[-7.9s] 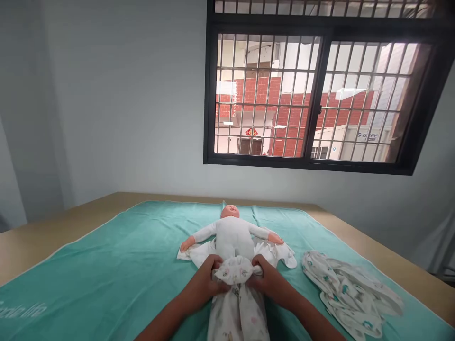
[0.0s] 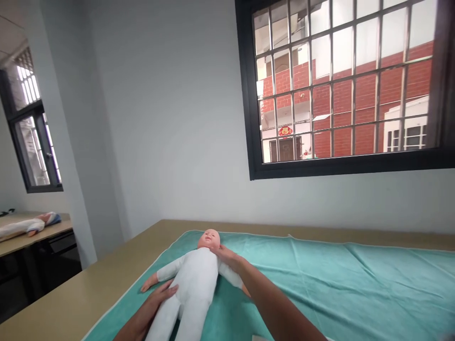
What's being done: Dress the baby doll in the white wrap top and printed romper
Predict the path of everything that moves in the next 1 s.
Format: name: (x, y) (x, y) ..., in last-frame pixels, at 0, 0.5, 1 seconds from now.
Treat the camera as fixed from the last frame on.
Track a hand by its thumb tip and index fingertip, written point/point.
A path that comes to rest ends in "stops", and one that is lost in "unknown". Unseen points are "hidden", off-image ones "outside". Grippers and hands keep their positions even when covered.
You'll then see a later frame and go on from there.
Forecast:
baby doll in white bodysuit: (196, 278) (194, 294) (194, 294)
right hand: (212, 248)/(210, 248) (373, 323)/(361, 302) outside

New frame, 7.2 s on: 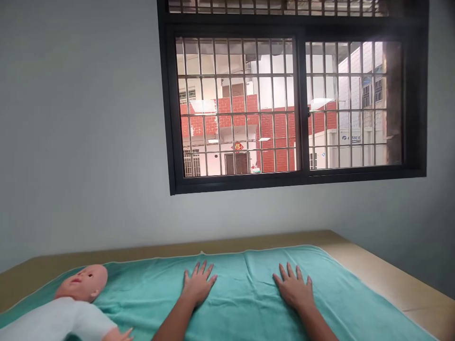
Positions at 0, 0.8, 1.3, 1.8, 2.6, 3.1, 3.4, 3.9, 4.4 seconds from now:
right hand: (274, 276)/(279, 265) (279, 267)/(284, 259) (291, 263)/(297, 256) (299, 256)/(302, 253) (300, 253)/(305, 249) stops

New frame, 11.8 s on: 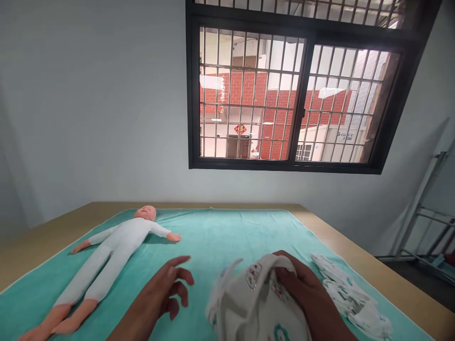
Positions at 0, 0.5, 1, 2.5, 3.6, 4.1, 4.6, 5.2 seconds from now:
white romper with teal print: (257, 303) (221, 311) (212, 331) (247, 281) (212, 296) (232, 310) (228, 266) (232, 256)
left hand: (177, 263)/(191, 260) (208, 277)/(216, 269) (207, 332)/(209, 298) (174, 267)/(170, 276) (166, 247)/(175, 252) (182, 272)/(175, 289) unknown

